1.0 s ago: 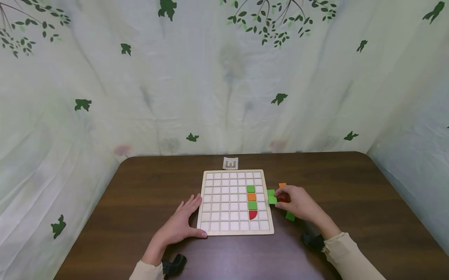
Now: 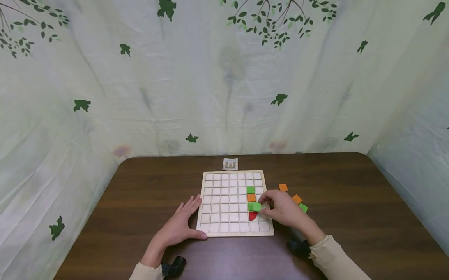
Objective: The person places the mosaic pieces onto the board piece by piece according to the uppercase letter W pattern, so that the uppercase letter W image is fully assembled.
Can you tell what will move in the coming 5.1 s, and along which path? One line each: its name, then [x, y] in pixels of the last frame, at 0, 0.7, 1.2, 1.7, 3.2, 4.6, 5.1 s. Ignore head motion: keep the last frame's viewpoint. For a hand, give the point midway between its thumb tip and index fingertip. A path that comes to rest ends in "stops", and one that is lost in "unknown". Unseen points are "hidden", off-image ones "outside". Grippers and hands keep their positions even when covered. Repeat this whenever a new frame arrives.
green square tile: [257, 207] [249, 208] [245, 214] stops
right hand: [252, 208] [245, 211] [240, 215] [239, 217] [258, 205] [275, 192] [274, 193]

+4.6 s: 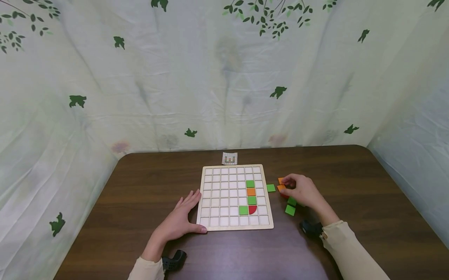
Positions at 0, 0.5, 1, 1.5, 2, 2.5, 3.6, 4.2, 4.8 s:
orange square tile: [281, 188] [281, 188] [282, 187] [283, 188] [283, 186] [281, 185] [260, 190] [250, 196] [240, 204]
right hand: [274, 186] [274, 187] [274, 187] [275, 188] [276, 187] [275, 186] [255, 192] [244, 198] [234, 204]

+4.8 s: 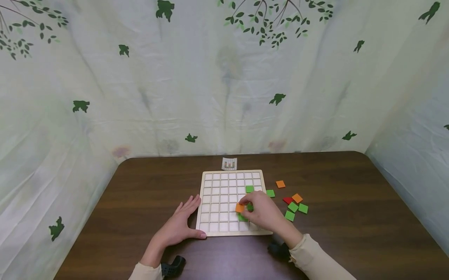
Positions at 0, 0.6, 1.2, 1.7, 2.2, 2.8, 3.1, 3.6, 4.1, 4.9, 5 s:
orange square tile: [240, 208] [236, 213] stops
right hand: [234, 209] [229, 213] [228, 215] [228, 215] [234, 206] [250, 192] [256, 188] [262, 188] [264, 190] stops

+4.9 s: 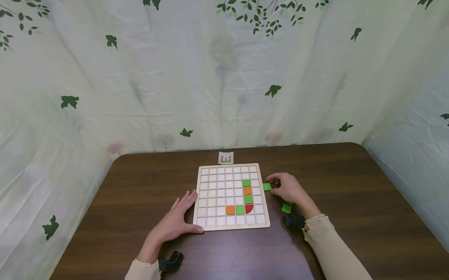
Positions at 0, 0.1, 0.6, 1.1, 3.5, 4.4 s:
green square tile: [267, 187] [267, 187] [268, 187] [263, 184] [231, 200] [230, 201]
right hand: [261, 185] [261, 185] [262, 187] [257, 184] [224, 200] [224, 200]

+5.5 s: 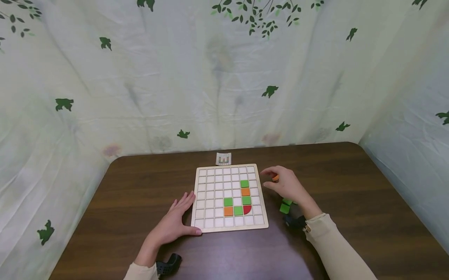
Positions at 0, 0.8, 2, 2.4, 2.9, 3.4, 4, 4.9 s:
orange square tile: [275, 178] [275, 178] [275, 177] [275, 177] [272, 175] [262, 177] [250, 184] [233, 190]
right hand: [256, 179] [269, 172] [269, 177] [270, 177] [267, 175] [256, 177] [244, 185] [227, 192]

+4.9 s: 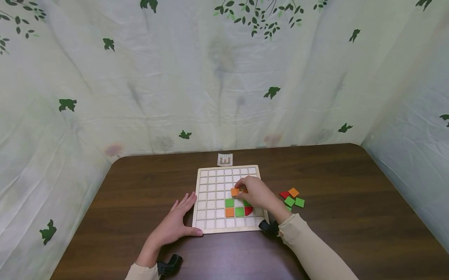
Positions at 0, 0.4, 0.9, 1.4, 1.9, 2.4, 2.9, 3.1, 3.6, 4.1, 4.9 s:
right hand: [229, 193] [226, 193] [224, 194] [223, 193] [224, 192] [237, 187] [258, 187] [265, 189] [280, 192] [290, 198] [292, 204]

